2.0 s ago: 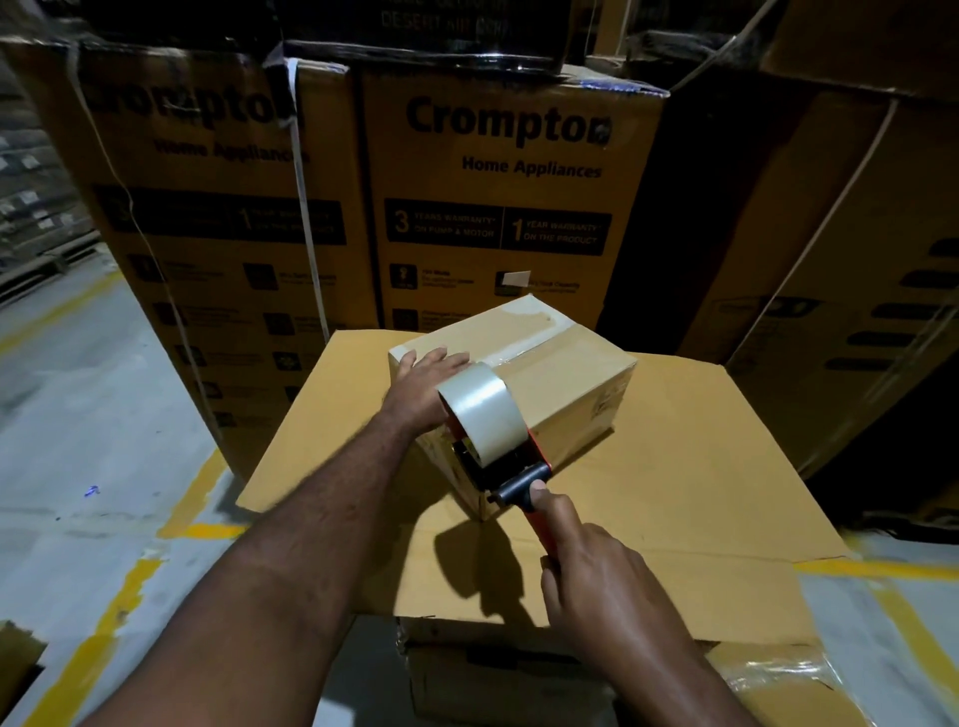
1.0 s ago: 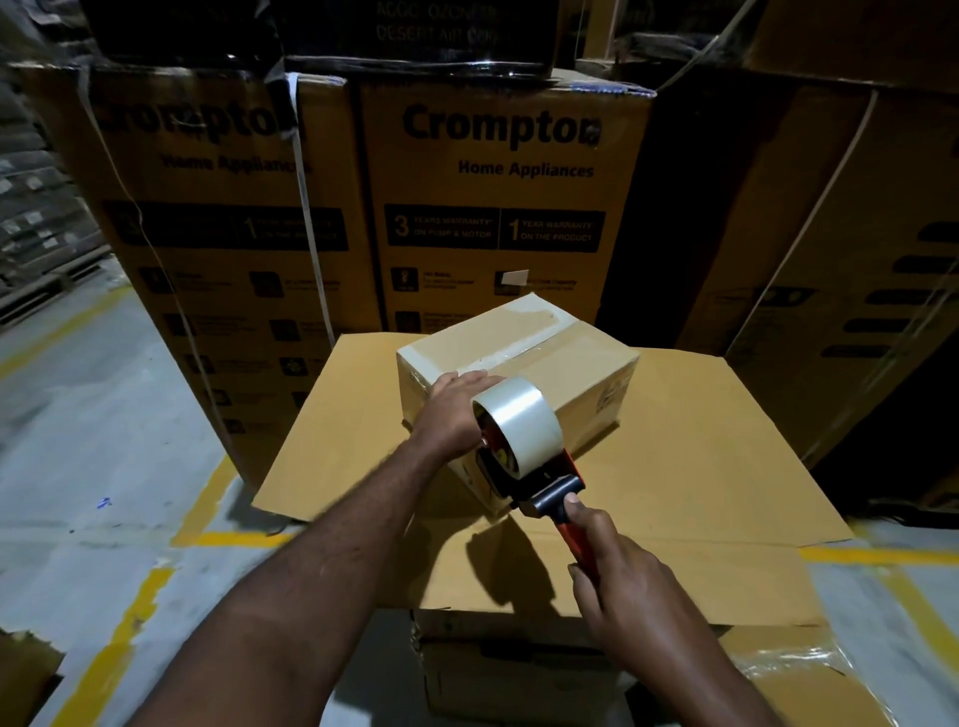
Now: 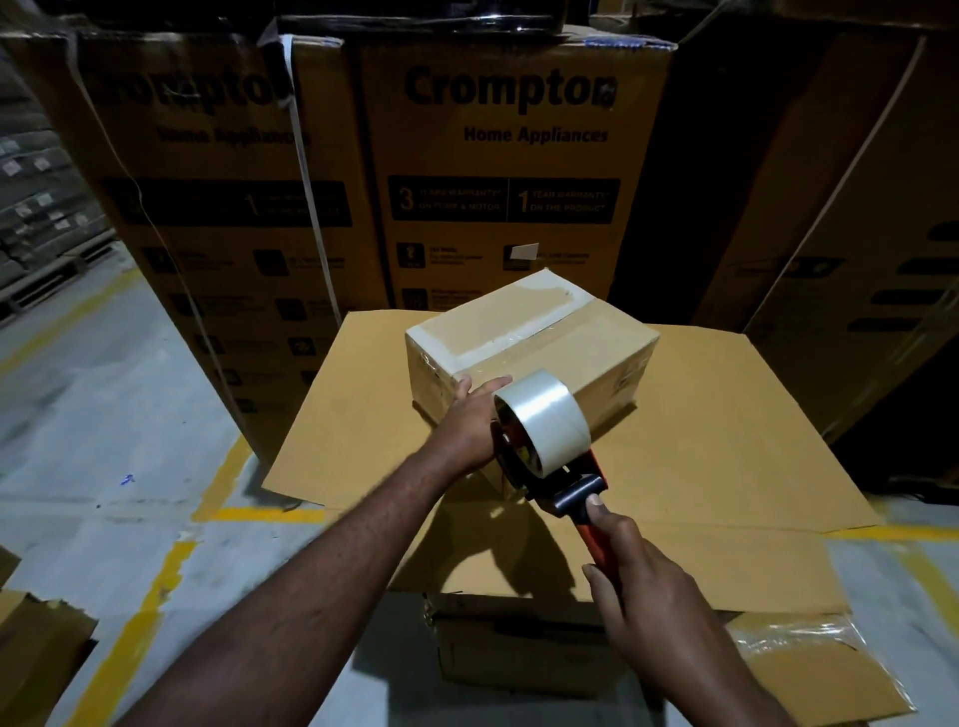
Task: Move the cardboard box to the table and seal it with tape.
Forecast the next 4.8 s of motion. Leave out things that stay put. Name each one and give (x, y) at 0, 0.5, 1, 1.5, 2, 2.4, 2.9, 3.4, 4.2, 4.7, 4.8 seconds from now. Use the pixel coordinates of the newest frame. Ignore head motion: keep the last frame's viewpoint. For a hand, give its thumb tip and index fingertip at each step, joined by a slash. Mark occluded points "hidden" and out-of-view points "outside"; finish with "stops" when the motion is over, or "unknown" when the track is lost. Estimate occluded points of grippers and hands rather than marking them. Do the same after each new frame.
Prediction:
red and black tape dispenser: (556, 462) (563, 515) (615, 426) (562, 318) (517, 312) (509, 301) (494, 296) (503, 296) (608, 275) (754, 253) (768, 250)
small cardboard box with white strip: (532, 364) (532, 364) (532, 364) (532, 387) (552, 387) (575, 391) (577, 400) (575, 389) (532, 411) stops
left hand: (533, 416)/(528, 394) (527, 429)/(518, 373) (524, 404)/(522, 385) (495, 401)/(497, 362) (464, 341)/(451, 333) (454, 299)/(447, 309) (458, 322)/(438, 322) (485, 409)/(445, 366) (531, 231)/(564, 290) (672, 230)/(682, 268) (682, 210)/(688, 265)
right hand: (579, 565)/(596, 486) (571, 592)/(586, 534) (617, 503)/(634, 452) (565, 350)/(568, 326) (502, 336)/(519, 323) (486, 327)/(510, 313) (481, 329)/(499, 312) (488, 329)/(504, 314) (592, 347)/(622, 301) (742, 328)/(776, 278) (756, 327)/(788, 277)

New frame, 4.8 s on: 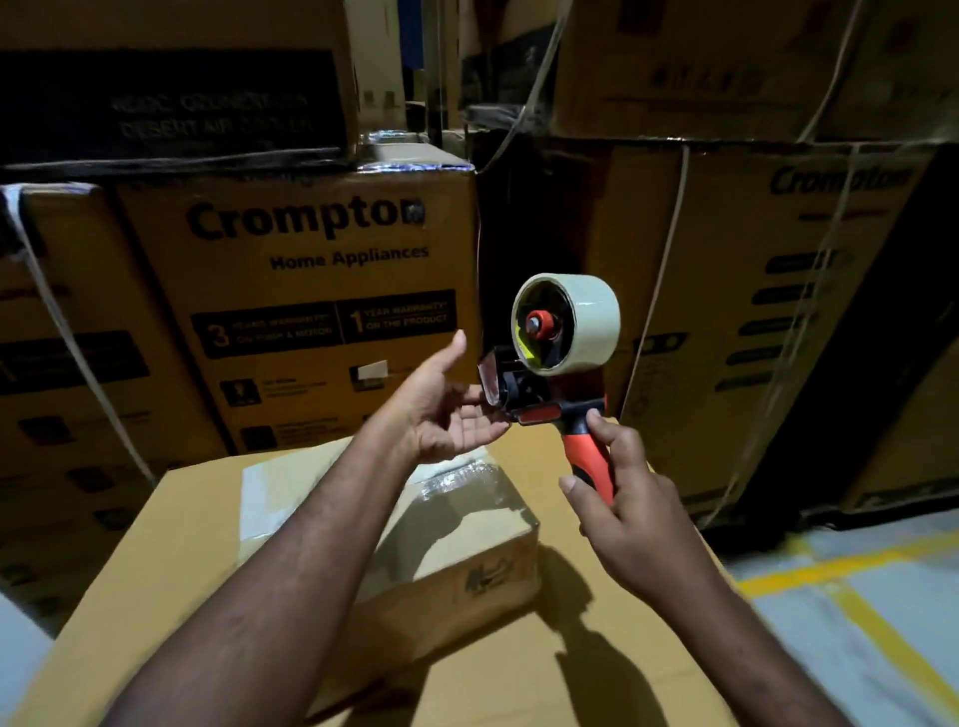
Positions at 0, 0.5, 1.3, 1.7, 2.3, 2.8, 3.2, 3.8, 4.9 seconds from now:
red and black tape dispenser: (557, 387) (553, 350) (503, 401) (497, 405) (496, 404) (501, 404) (529, 443) (509, 441) (566, 495)
small cardboard box with white strip: (402, 552) (402, 552) (402, 552) (402, 552) (402, 552) (402, 552) (402, 552) (382, 543) (359, 558)
left hand: (478, 339)/(501, 394) (485, 366)/(487, 369) (458, 378)/(452, 387) (457, 390)/(454, 398) (467, 389)/(464, 391) (467, 410)/(462, 427) (463, 408)/(461, 419) (463, 437)/(451, 457) (501, 466)/(493, 492)
right hand: (562, 480)/(585, 414) (554, 439)/(576, 377) (508, 475)/(530, 421) (499, 476)/(524, 426) (503, 470)/(518, 425) (515, 464)/(524, 417) (543, 519)/(555, 463) (528, 510)/(537, 455) (590, 585)/(597, 517)

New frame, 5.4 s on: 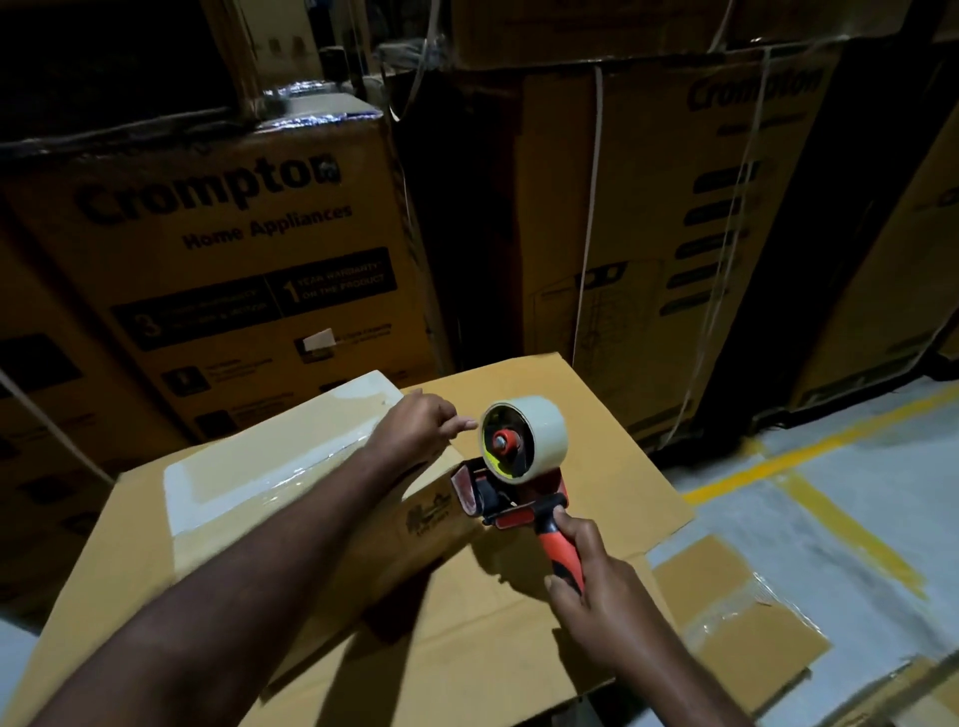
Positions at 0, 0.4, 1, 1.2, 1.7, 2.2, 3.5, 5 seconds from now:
red and black tape dispenser: (520, 483) (523, 498) (528, 515) (524, 515) (519, 492) (529, 510) (472, 450) (483, 452)
small cardboard box with white strip: (322, 517) (322, 517) (322, 517) (322, 517) (322, 517) (322, 517) (245, 517) (260, 511)
left hand: (477, 421)/(448, 441) (477, 448)/(463, 458) (486, 445)/(482, 452) (480, 454)/(479, 457) (470, 458)/(474, 448) (475, 468)/(468, 458) (404, 501)/(401, 469) (380, 380)/(374, 400)
right hand: (543, 570)/(552, 506) (537, 589)/(550, 524) (523, 609)/(542, 545) (525, 612)/(541, 542) (550, 577)/(549, 505) (542, 591)/(547, 532) (449, 487)/(464, 468) (368, 409)/(365, 422)

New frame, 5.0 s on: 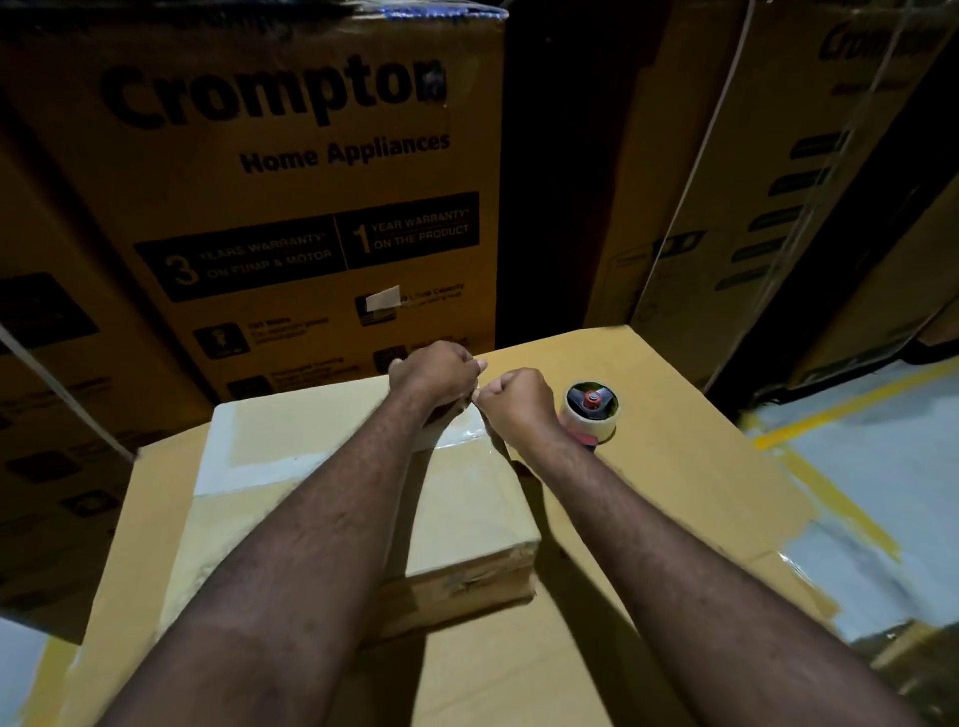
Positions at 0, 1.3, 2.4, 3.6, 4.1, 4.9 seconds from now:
small cardboard box with white strip: (367, 510) (357, 526) (356, 541) stops
left hand: (483, 354)/(470, 376) (263, 418)/(222, 428) (157, 625)/(158, 611) (125, 613)/(143, 580) (195, 591)/(152, 589) (196, 596)/(156, 587)
right hand: (482, 390)/(487, 406) (440, 529)/(438, 490) (230, 663)/(204, 637) (427, 618)/(422, 634) (302, 537)/(327, 535) (349, 397)/(353, 376)

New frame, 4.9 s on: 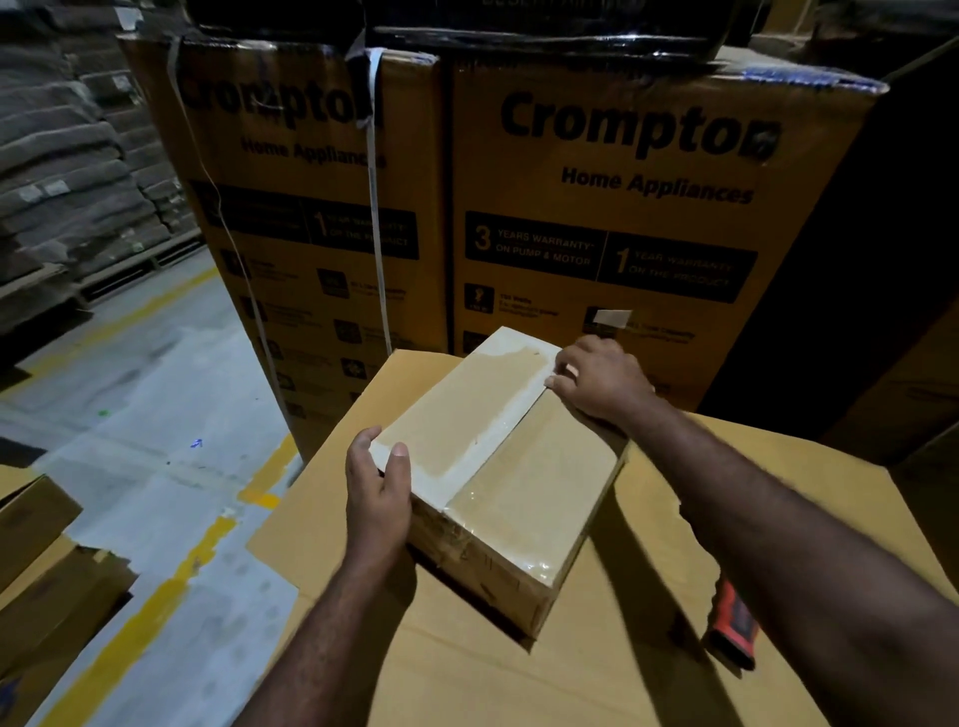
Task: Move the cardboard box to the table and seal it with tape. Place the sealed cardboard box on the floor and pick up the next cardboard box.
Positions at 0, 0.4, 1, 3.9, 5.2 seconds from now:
small cardboard box with white strip: (506, 468) (505, 470) (514, 432) outside hidden
left hand: (397, 447)/(380, 429) (396, 434)/(362, 427) (403, 395)/(408, 389) outside (591, 705)/(584, 673)
right hand: (549, 377)/(559, 364) (597, 358)/(621, 340) (550, 498)/(614, 435) outside (659, 654)/(641, 628)

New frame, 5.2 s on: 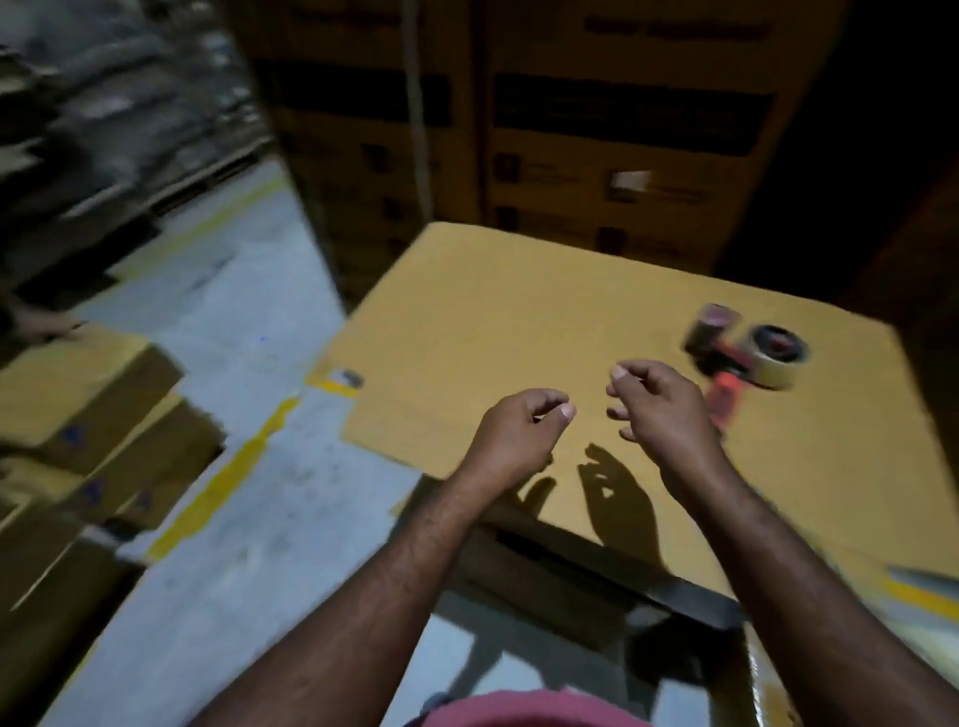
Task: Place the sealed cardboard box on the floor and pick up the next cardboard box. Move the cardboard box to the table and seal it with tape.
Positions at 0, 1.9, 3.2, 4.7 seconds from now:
long cardboard box with torn top: hidden outside (292, 277) (564, 305)
left hand: (569, 402)/(569, 397) outside (243, 315)/(210, 257) (592, 290)/(592, 273)
right hand: (620, 362)/(613, 361) outside (318, 311)/(405, 232) (693, 377)/(703, 384)

